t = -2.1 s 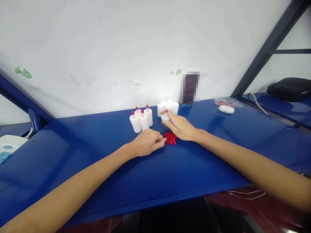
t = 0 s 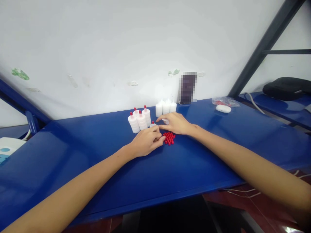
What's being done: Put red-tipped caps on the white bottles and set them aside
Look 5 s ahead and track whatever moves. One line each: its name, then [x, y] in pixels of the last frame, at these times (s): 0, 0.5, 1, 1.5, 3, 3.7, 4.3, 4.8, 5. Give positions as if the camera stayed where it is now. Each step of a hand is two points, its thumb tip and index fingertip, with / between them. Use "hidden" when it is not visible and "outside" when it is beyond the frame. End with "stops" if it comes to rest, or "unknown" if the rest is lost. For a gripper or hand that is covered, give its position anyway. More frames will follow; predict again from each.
left hand: [164, 138]/[157, 145] [161, 136]/[153, 143] [163, 142]/[155, 144] [163, 139]/[153, 144] [165, 139]/[156, 147] [162, 133]/[153, 141] [161, 137]/[152, 141] [165, 144]/[156, 142] [165, 143]/[157, 141]
right hand: [157, 126]/[157, 123] [160, 137]/[167, 139] [155, 142]/[169, 142] [154, 141]/[168, 142] [154, 123]/[154, 117] [159, 116]/[163, 119] [152, 138]/[149, 132] [158, 142]/[142, 130] [158, 141]/[144, 130]

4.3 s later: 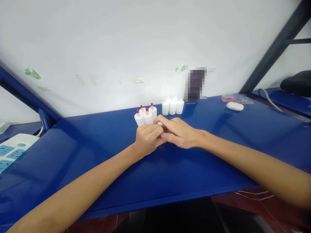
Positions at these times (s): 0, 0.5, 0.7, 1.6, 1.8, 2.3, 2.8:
left hand: [170, 135]/[159, 139] [174, 142]/[163, 140] [174, 141]/[165, 139] [173, 134]/[173, 132] [173, 137]/[175, 134] [174, 138]/[177, 135] [171, 139]/[178, 136]
right hand: [160, 136]/[156, 129] [165, 141]/[149, 128] [165, 139]/[151, 128] [169, 111]/[169, 119] [170, 110]/[172, 120] [165, 115]/[169, 113] [168, 108]/[168, 116]

